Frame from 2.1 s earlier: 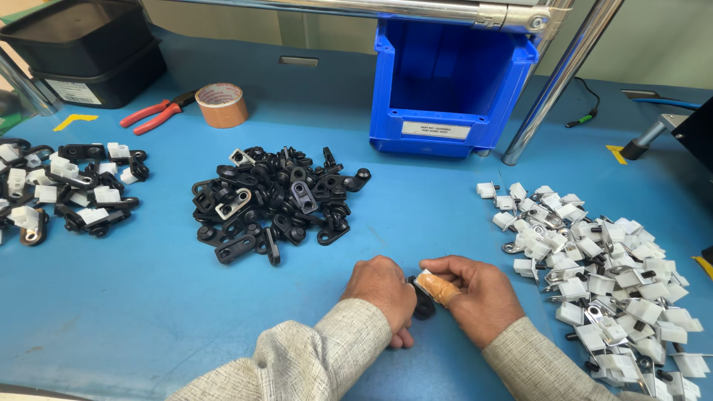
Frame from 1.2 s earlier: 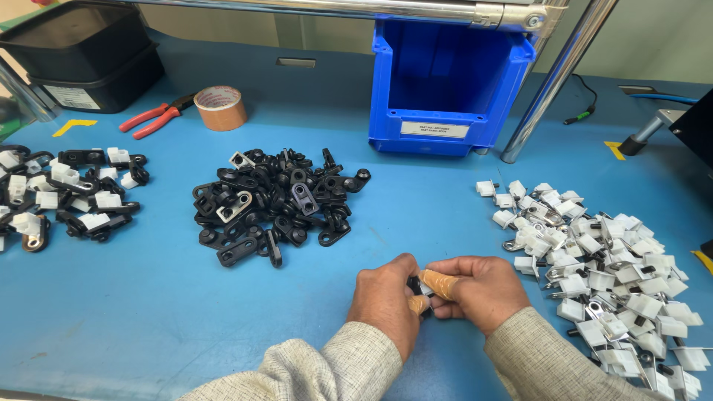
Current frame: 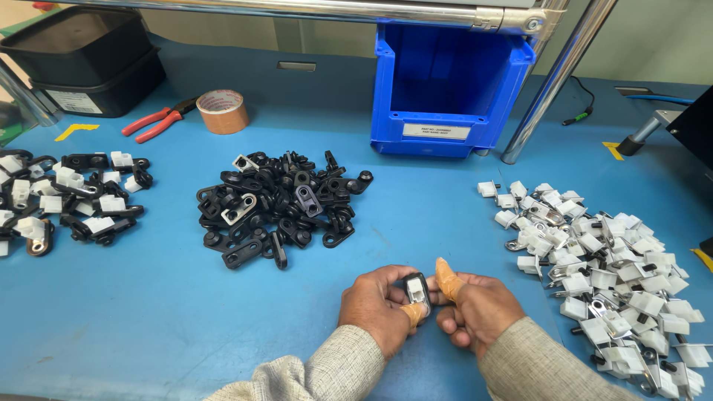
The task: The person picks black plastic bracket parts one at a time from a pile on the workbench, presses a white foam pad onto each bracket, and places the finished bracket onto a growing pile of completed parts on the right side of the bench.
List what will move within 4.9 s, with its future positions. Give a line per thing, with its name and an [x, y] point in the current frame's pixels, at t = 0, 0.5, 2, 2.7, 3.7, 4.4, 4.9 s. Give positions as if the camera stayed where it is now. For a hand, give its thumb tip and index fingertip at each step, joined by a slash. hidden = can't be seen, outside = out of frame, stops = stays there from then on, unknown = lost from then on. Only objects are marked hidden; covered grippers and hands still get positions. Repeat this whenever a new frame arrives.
black plastic bracket: [416, 290] [419, 293] [411, 289] [420, 290] [424, 270] [422, 273] [423, 281]
white block with metal tab: [416, 290] [420, 291] [413, 291] [423, 294] [425, 271] [421, 270] [428, 285]
left hand: [425, 309]/[418, 276] [426, 313]/[418, 280] [431, 304]/[412, 287] [434, 302]/[421, 288] [425, 278]/[423, 283] [418, 274]/[420, 283] [430, 291]/[423, 294]
right hand: [443, 282]/[434, 288] [448, 299]/[431, 290] [435, 294]/[429, 297] [441, 281]/[439, 284] [443, 277]/[434, 277] [451, 271]/[432, 277] [444, 275]/[436, 278]

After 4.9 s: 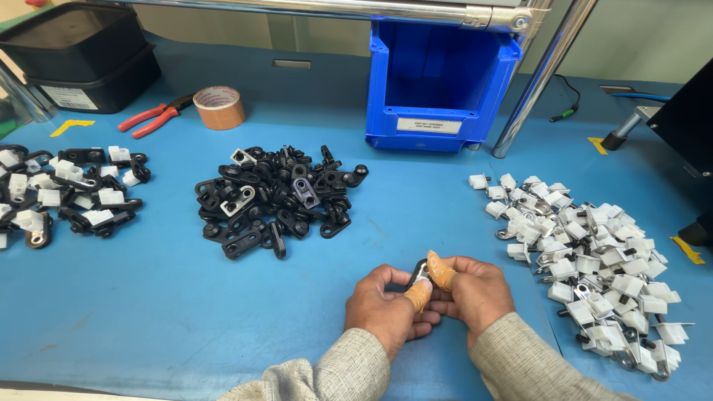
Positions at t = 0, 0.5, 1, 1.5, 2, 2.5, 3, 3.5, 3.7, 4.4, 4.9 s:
black plastic bracket: [418, 273] [419, 278] [419, 273] [427, 275] [405, 281] [175, 205] hidden hidden hidden hidden hidden
white block with metal tab: [422, 276] [425, 279] [421, 273] [431, 276] [401, 275] [169, 196] hidden hidden hidden hidden hidden
black plastic bracket: [242, 244] [242, 244] [242, 244] [242, 244] [242, 244] [242, 244] [242, 244] [242, 246] [265, 256] [370, 286] [377, 288]
white block with metal tab: [517, 252] [517, 252] [517, 252] [517, 252] [517, 252] [523, 248] [481, 264] [473, 263] [473, 261] [465, 248] [454, 261]
left hand: [424, 282]/[417, 286] [426, 283]/[418, 286] [418, 274]/[415, 283] [426, 287]/[420, 276] [401, 290]/[400, 276] [169, 207]/[174, 186] [98, 174]/[94, 162] [234, 256]/[229, 247] [253, 260]/[253, 250] [364, 288]/[364, 272] [370, 283]/[363, 277]
right hand: [438, 267]/[430, 270] [432, 259]/[429, 269] [438, 302]/[429, 271] [440, 285]/[427, 262] [419, 288]/[409, 275] [511, 260]/[514, 237] [464, 280]/[472, 248] [487, 262]/[481, 246] [457, 277]/[473, 239] [460, 259]/[469, 239] [458, 273]/[458, 247]

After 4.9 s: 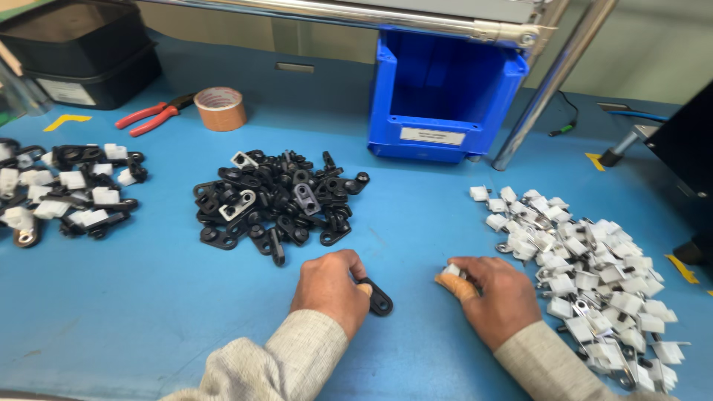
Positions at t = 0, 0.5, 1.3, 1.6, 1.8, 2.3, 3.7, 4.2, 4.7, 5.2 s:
black plastic bracket: [377, 299] [413, 301] [402, 295] [407, 293] [402, 282] [409, 290] [406, 274] [396, 281] [394, 279] [396, 295]
white block with metal tab: [452, 272] [421, 282] [407, 290] [410, 276] [409, 271] [406, 268] [405, 266] [404, 268] [406, 268] [391, 285]
left hand: [367, 292]/[360, 285] [400, 296]/[388, 298] [388, 277]/[390, 289] [395, 282]/[387, 279] [408, 296]/[390, 301] [390, 284]/[394, 298] [394, 270]/[387, 275] [401, 287]/[393, 266] [410, 300]/[394, 263] [398, 300]/[389, 264]
right hand: [455, 284]/[455, 257] [425, 298]/[425, 264] [423, 299]/[409, 277] [413, 286]/[407, 261] [407, 280]/[404, 261] [412, 275]/[399, 258] [407, 274]/[401, 255] [409, 277]/[401, 260] [401, 272]/[405, 262] [401, 278]/[397, 283]

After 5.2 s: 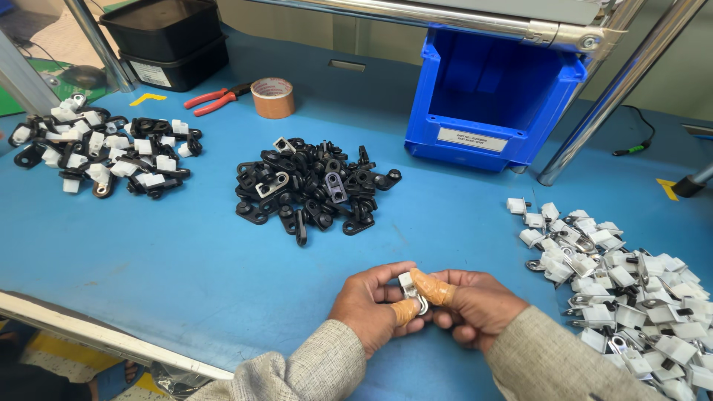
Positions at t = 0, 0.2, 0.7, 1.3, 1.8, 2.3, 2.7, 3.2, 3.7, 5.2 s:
black plastic bracket: [412, 296] [413, 301] [417, 305] [413, 295] [417, 295] [416, 294] [407, 285] [398, 284] [428, 299] [423, 289]
white block with metal tab: [410, 286] [411, 292] [412, 293] [409, 291] [415, 291] [414, 291] [412, 287] [404, 282] [426, 295] [423, 283]
left hand: [416, 304]/[413, 267] [415, 308]/[416, 274] [422, 313]/[419, 276] [421, 306]/[415, 277] [423, 304]/[417, 280] [422, 302]/[411, 280] [423, 300]/[408, 281] [415, 294]/[397, 279] [418, 292]/[419, 292] [422, 289]/[420, 296]
right hand: [423, 283]/[419, 287] [422, 286]/[421, 296] [424, 291]/[417, 293] [439, 325]/[427, 298] [447, 302]/[436, 298] [443, 285]/[431, 294] [440, 294]/[427, 290] [436, 289]/[423, 287] [452, 266]/[436, 282] [438, 279]/[432, 289]

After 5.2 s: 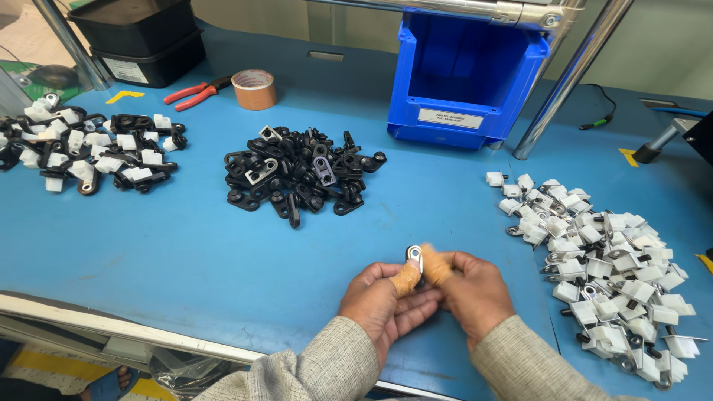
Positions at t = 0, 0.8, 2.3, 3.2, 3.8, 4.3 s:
black plastic bracket: [413, 265] [420, 272] [420, 271] [414, 271] [313, 228] [162, 91]
white block with metal tab: [413, 260] [423, 275] [421, 269] [414, 268] [312, 222] [156, 93]
left hand: [412, 264]/[411, 272] [430, 284]/[418, 275] [426, 275]/[417, 279] [423, 293]/[404, 254] [314, 244]/[308, 228] [152, 167]/[136, 144]
right hand: [427, 255]/[422, 265] [435, 256]/[428, 262] [448, 271]/[433, 261] [429, 279]/[423, 253] [404, 283]/[405, 264] [403, 287]/[400, 278]

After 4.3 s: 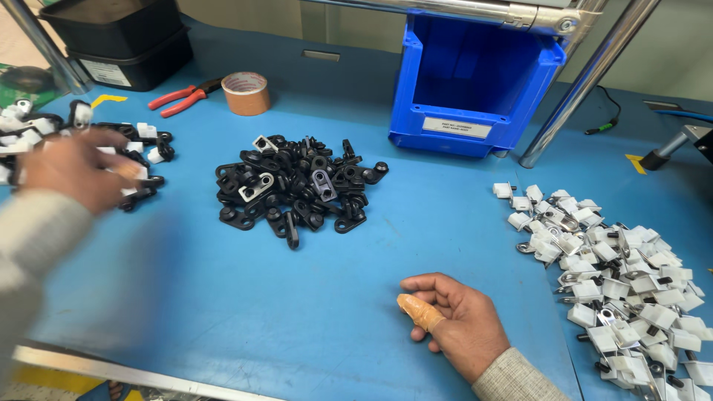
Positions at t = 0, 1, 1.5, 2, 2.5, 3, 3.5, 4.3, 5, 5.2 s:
black plastic bracket: [291, 229] [352, 284] [359, 295] [367, 292] [374, 310] [417, 302] [413, 307] stops
white block with metal tab: [502, 190] [502, 190] [457, 199] [453, 224] [449, 241] [426, 274] [417, 286] [414, 281] stops
left hand: [137, 176]/[120, 151] [350, 292]/[344, 279] [356, 288]/[353, 278] [358, 273]/[353, 277] [367, 292]/[354, 285] [403, 283]/[393, 290] [393, 297]/[386, 310] [409, 298]/[383, 301] [381, 289]/[390, 294] [395, 295]/[388, 302]
right hand: [405, 301]/[402, 291] [503, 185]/[515, 174] [455, 216]/[460, 192] [449, 240]/[455, 214] [455, 251]/[456, 228] [427, 290]/[428, 264] [425, 305]/[421, 269] [411, 293]/[409, 263] [410, 289]/[407, 271] [412, 293]/[407, 272]

